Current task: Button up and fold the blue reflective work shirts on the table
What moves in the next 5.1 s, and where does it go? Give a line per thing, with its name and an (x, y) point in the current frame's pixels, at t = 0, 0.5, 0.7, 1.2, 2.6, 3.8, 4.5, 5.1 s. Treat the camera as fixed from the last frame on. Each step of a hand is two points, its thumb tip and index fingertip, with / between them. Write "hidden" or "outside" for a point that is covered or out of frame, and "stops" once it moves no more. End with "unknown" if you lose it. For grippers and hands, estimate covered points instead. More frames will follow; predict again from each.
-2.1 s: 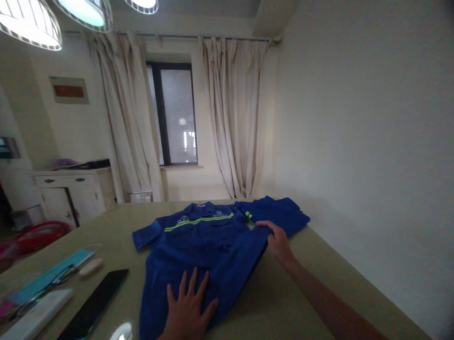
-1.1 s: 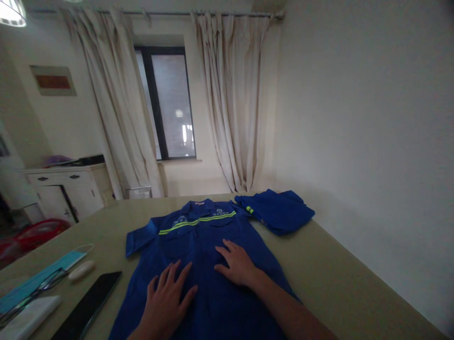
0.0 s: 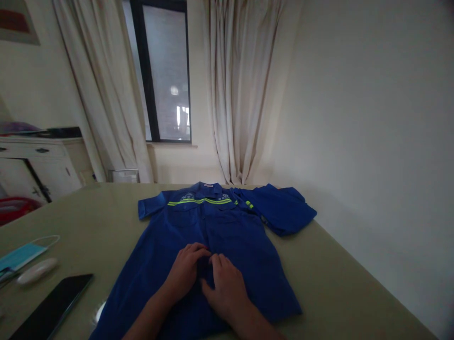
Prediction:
left hand: (196, 260)/(212, 256) (201, 273)/(208, 269) (203, 267)/(207, 268) (207, 259)/(213, 262) (212, 264)/(216, 263) (212, 263)/(219, 264) (209, 264)/(213, 267) (209, 262)/(214, 266)
right hand: (206, 279)/(209, 265) (208, 275)/(208, 266) (218, 268)/(218, 270) (220, 258)/(222, 254) (220, 265)/(216, 254) (222, 262)/(219, 258) (218, 263)/(216, 265) (217, 263)/(214, 266)

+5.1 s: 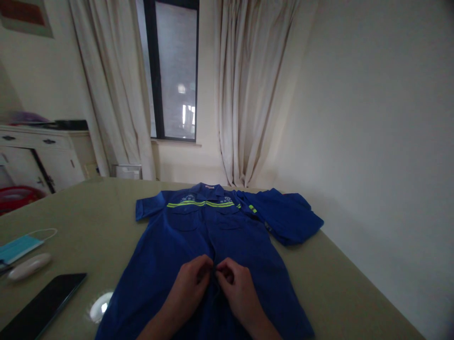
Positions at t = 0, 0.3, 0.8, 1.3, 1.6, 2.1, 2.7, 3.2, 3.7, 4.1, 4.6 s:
blue short-sleeved work shirt with reflective stripe: (206, 248) (206, 247) (205, 247) (205, 246) (206, 247) (205, 266) (205, 278) (202, 269) stops
left hand: (208, 270)/(214, 274) (214, 269)/(214, 273) (215, 268)/(210, 264) (210, 272)/(213, 264) (212, 265)/(214, 273) (194, 296)/(200, 269) (204, 262)/(204, 257) (198, 268)/(202, 271) (200, 268)/(207, 271) stops
right hand: (217, 271)/(214, 275) (219, 273)/(214, 275) (217, 271)/(213, 270) (216, 267)/(217, 269) (222, 261)/(219, 266) (216, 276)/(218, 276) (219, 258)/(216, 266) (210, 270)/(207, 270) (212, 270)/(205, 271) (211, 271)/(206, 274) (208, 272)/(203, 272)

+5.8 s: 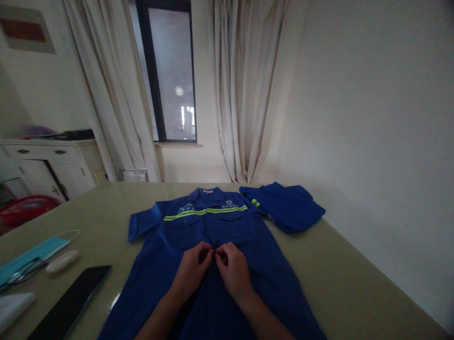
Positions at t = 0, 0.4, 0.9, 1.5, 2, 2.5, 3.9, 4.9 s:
blue short-sleeved work shirt with reflective stripe: (212, 263) (212, 263) (213, 263) (210, 269) (209, 292) (217, 280) stops
left hand: (213, 250)/(213, 256) (213, 250)/(213, 252) (211, 259)/(216, 252) (201, 260)/(197, 242) (202, 289)/(208, 271) (212, 254)/(215, 252) (210, 252)/(216, 256) (215, 252)/(216, 259)
right hand: (218, 254)/(214, 257) (218, 254)/(214, 258) (218, 251)/(216, 254) (221, 265)/(218, 248) (217, 259)/(216, 253) (226, 243)/(222, 246) (221, 255)/(214, 255) (221, 258)/(214, 260)

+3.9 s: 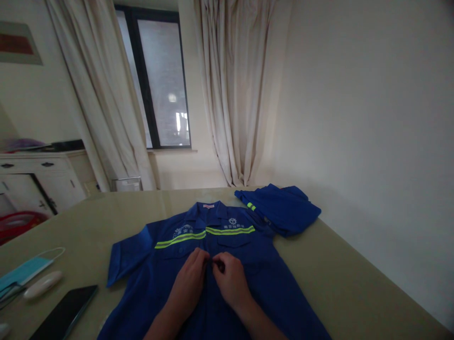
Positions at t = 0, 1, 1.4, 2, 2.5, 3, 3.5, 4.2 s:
blue short-sleeved work shirt with reflective stripe: (210, 289) (210, 291) (210, 291) (211, 291) (212, 291) (210, 300) (215, 310) (218, 293)
left hand: (205, 262)/(211, 265) (209, 261)/(211, 269) (207, 264)/(207, 263) (208, 260)/(204, 256) (209, 261)/(214, 260) (200, 262)/(200, 245) (200, 297)/(208, 273) (209, 264)/(213, 264)
right hand: (216, 264)/(209, 264) (216, 267)/(210, 270) (215, 269)/(209, 271) (215, 259)/(212, 261) (212, 254)/(213, 261) (216, 267)/(208, 252) (213, 261)/(215, 253) (222, 250)/(218, 254)

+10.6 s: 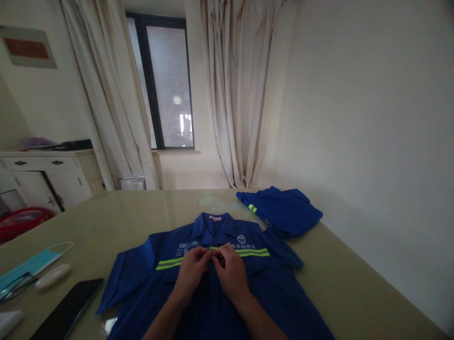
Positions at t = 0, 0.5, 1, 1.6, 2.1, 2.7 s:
blue short-sleeved work shirt with reflective stripe: (213, 302) (213, 302) (212, 306) (212, 305) (215, 306) (223, 282)
left hand: (216, 250)/(214, 256) (216, 252)/(214, 254) (212, 257)/(217, 254) (215, 266)/(215, 248) (212, 258)/(213, 243) (217, 245)/(217, 232)
right hand: (216, 257)/(212, 258) (215, 251)/(216, 253) (214, 251)/(216, 255) (227, 241)/(225, 237) (276, 241)/(287, 240) (284, 208)/(284, 205)

